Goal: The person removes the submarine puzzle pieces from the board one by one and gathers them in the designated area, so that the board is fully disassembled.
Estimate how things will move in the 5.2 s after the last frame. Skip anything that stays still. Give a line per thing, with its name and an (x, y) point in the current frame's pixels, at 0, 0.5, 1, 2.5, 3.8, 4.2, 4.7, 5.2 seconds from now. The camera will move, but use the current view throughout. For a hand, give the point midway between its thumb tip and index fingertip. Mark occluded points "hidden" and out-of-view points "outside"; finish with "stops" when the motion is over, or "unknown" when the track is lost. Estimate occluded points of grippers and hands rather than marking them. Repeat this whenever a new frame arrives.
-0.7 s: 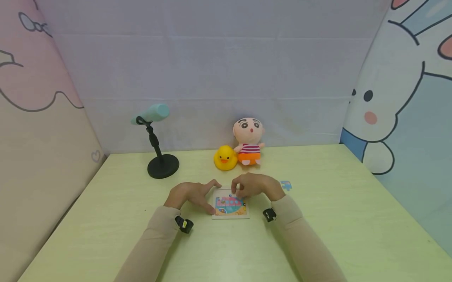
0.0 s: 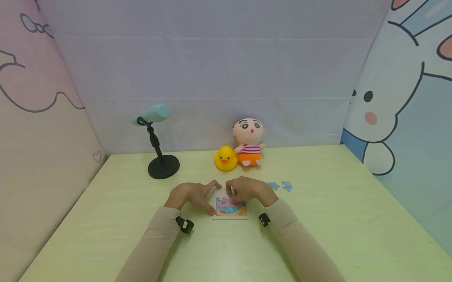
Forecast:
pink and blue puzzle edge piece: (221, 202) (220, 202) (227, 198) (258, 197) stops
right hand: (230, 199) (221, 202) (229, 195) (260, 195) (252, 189) (244, 191) (237, 197) (232, 201)

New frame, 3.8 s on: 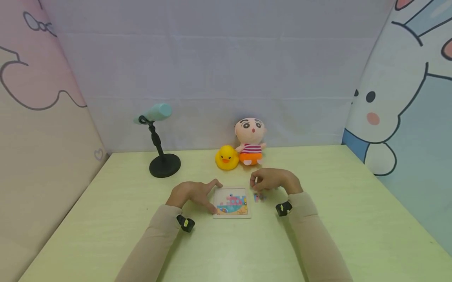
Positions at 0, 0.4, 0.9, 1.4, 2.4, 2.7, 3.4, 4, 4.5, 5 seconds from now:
pink puzzle center piece: (232, 201) (232, 201) (232, 201) (232, 201) (234, 198) (236, 198) (252, 194) (265, 195) (274, 198) (275, 198)
right hand: (253, 189) (245, 191) (238, 197) (233, 200) (232, 196) (236, 194) (253, 189) (269, 189) (275, 191) (275, 191)

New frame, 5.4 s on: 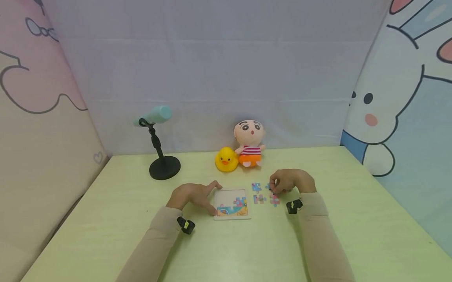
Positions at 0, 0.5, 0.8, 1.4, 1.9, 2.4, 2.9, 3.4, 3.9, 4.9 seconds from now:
blue and pink puzzle edge piece: (241, 201) (241, 201) (241, 201) (241, 201) (241, 201) (238, 201) (239, 202) (240, 199) (250, 194) (263, 193)
right hand: (274, 192) (269, 190) (262, 191) (248, 196) (240, 201) (238, 202) (237, 201) (240, 196) (247, 189) (263, 189)

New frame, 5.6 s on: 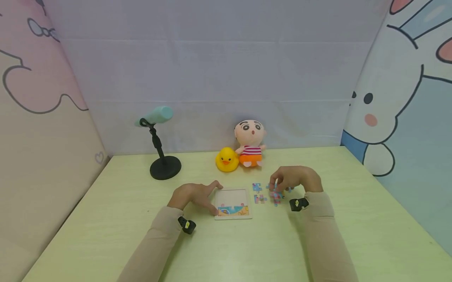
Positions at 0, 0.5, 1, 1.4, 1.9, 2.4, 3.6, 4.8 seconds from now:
blue and pink puzzle edge piece: (276, 195) (285, 197) (290, 199) stops
right hand: (273, 192) (282, 194) (284, 195) (284, 193) (270, 188) (254, 192) (233, 206) (225, 209)

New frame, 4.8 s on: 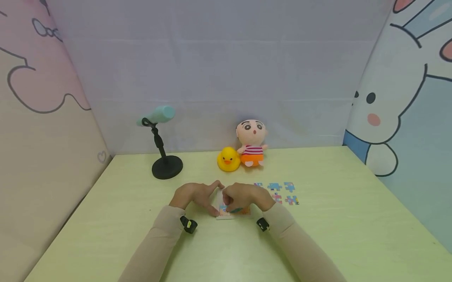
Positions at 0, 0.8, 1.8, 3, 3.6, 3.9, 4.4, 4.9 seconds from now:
blue and orange puzzle corner piece: (225, 210) (249, 202) (262, 213) stops
light blue puzzle edge piece: (236, 211) (236, 211) (236, 211) (236, 211) (229, 210) (233, 210) (237, 208) (245, 209)
right hand: (226, 209) (248, 202) (266, 207) (239, 208) (231, 213) (234, 212) (237, 209) (247, 205)

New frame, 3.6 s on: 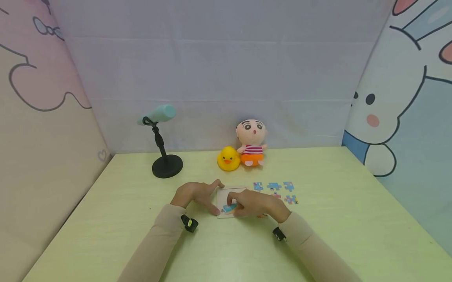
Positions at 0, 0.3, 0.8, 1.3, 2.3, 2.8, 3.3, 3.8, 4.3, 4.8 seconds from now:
light blue puzzle edge piece: (229, 208) (233, 208) (236, 206) (244, 207) (277, 210) (279, 214) stops
right hand: (231, 212) (234, 211) (237, 208) (246, 204) (278, 206) (280, 209) (277, 204) (262, 202) (249, 204) (244, 209)

